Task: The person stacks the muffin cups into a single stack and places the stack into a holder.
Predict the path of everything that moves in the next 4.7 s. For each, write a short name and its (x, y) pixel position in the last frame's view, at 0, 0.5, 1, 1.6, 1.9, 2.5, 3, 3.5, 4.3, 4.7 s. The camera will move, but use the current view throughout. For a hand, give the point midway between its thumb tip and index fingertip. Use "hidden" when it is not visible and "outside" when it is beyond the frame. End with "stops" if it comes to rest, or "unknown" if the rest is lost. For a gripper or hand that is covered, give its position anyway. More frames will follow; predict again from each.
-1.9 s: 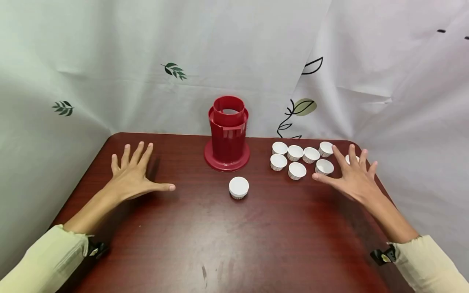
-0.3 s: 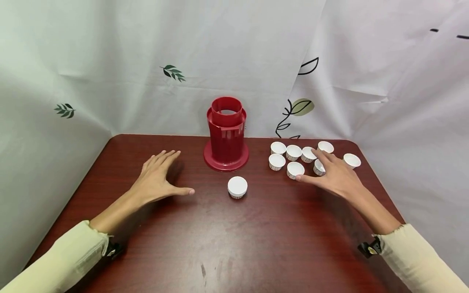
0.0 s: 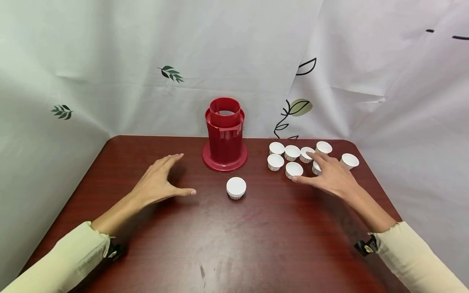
left hand: (184, 173) (193, 173) (204, 179) (218, 182) (225, 186) (234, 187) (236, 189) stops
right hand: (299, 164) (294, 169) (290, 170) (288, 168) (288, 168) (289, 170) (288, 169) (290, 170) (289, 166) (285, 165)

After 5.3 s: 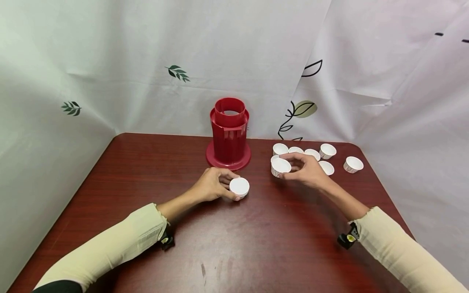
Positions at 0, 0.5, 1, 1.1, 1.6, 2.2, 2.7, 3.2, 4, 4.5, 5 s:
white paper muffin cup: (281, 168) (269, 172) (257, 175) (255, 176) (246, 178) (243, 181) (241, 183) stops
right hand: (279, 168) (266, 173) (252, 177) (250, 177) (242, 180) (239, 181) (238, 185) (239, 186) (239, 188) (240, 188) (246, 184)

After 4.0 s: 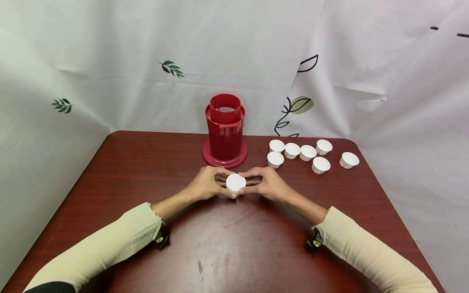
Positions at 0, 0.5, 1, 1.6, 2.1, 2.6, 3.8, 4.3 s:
right hand: (236, 185) (236, 185) (242, 181) (262, 168) (270, 163) (277, 159) (272, 161) (272, 161)

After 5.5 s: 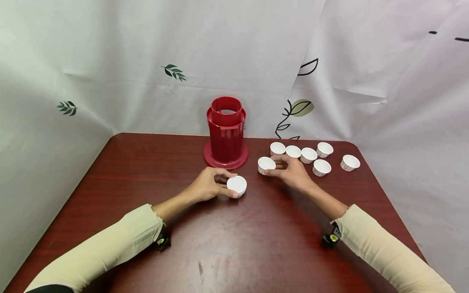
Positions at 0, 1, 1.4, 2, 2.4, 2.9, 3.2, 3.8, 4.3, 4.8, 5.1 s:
white paper muffin cup: (266, 165) (253, 171) (244, 174) (238, 179) (237, 181) stops
right hand: (265, 166) (252, 172) (243, 176) (237, 180) (236, 184) (237, 186) (237, 187) (236, 186) (240, 184) (252, 178) (259, 174)

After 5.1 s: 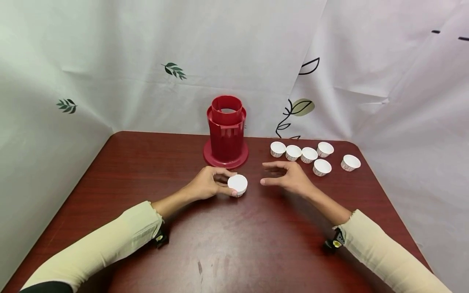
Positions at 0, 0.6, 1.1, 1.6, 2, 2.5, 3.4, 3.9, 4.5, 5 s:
right hand: (259, 174) (270, 172) (280, 168) (288, 168) (297, 166) (306, 165) (318, 164) (321, 166) (320, 167) (309, 168)

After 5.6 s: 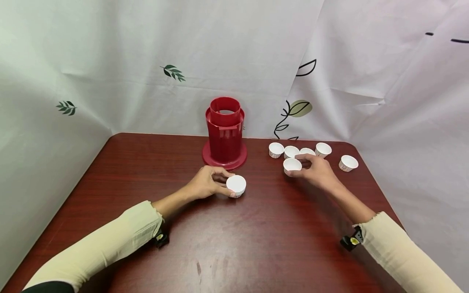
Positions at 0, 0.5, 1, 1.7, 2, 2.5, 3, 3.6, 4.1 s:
white paper muffin cup: (292, 167) (280, 168) (268, 171) (251, 172) (245, 174) (239, 177) (237, 182) stops
right hand: (289, 166) (276, 168) (264, 172) (247, 174) (240, 176) (235, 178) (232, 183) (248, 180) (277, 159)

